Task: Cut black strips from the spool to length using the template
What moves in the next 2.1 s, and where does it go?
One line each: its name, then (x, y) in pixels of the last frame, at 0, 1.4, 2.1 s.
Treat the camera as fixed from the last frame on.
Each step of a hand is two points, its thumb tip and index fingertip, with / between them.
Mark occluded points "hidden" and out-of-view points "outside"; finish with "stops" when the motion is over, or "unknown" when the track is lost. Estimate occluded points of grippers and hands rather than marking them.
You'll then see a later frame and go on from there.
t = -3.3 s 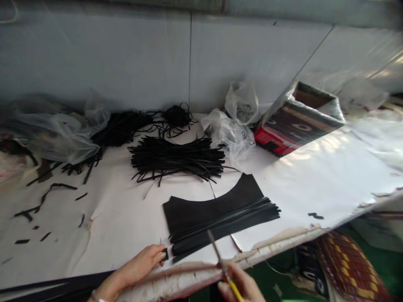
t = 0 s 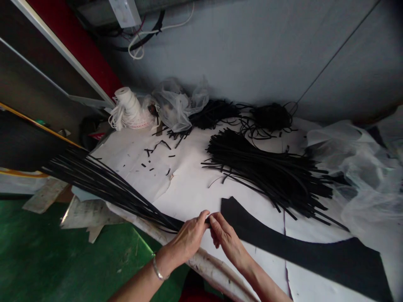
bundle of long black strips: (126, 195) (127, 197) (151, 211)
left hand: (206, 226)/(212, 215) (198, 233)/(205, 237) (203, 239)/(209, 243)
right hand: (213, 219)/(208, 226) (226, 236)/(229, 245) (303, 274)/(302, 282)

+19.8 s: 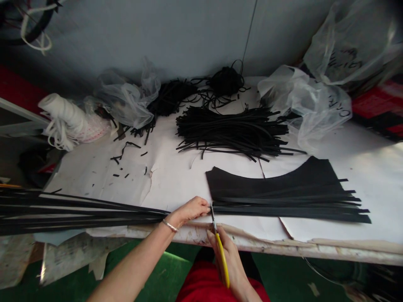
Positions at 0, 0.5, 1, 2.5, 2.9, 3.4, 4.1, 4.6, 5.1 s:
yellow-handled scissors: hidden (222, 242) outside outside hidden hidden hidden hidden hidden
bundle of long black strips: (94, 214) (108, 215) (152, 219) (82, 228) (72, 223) (81, 211) (93, 195) (84, 207) (105, 207)
bunch of cut black strips: (286, 207) (286, 207) (286, 207) (300, 207) (317, 127) (236, 112) hidden hidden hidden
left hand: (210, 212)/(205, 214) (209, 212)/(205, 214) (217, 213)/(207, 216) (216, 214)/(204, 222) (214, 212)/(205, 219) unknown

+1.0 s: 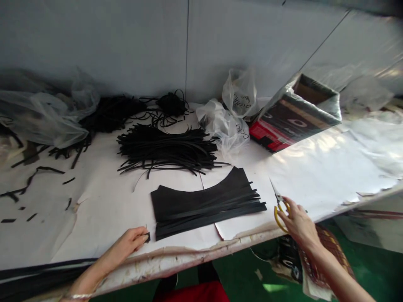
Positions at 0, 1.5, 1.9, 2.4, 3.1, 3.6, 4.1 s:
yellow-handled scissors: (281, 208) (281, 184) hidden hidden hidden hidden hidden
bundle of long black strips: (54, 275) outside outside outside outside outside outside
bunch of cut black strips: (211, 218) (219, 211) (202, 155) (168, 135) hidden hidden hidden
left hand: (152, 236)/(144, 243) (145, 239)/(136, 253) (144, 238)/(138, 247) unknown
right hand: (277, 208)/(281, 198) (219, 215)/(208, 213) (200, 168)/(197, 170) (162, 136)/(161, 132) (128, 199)/(132, 210) (118, 214)/(127, 218) (134, 215)/(144, 221)

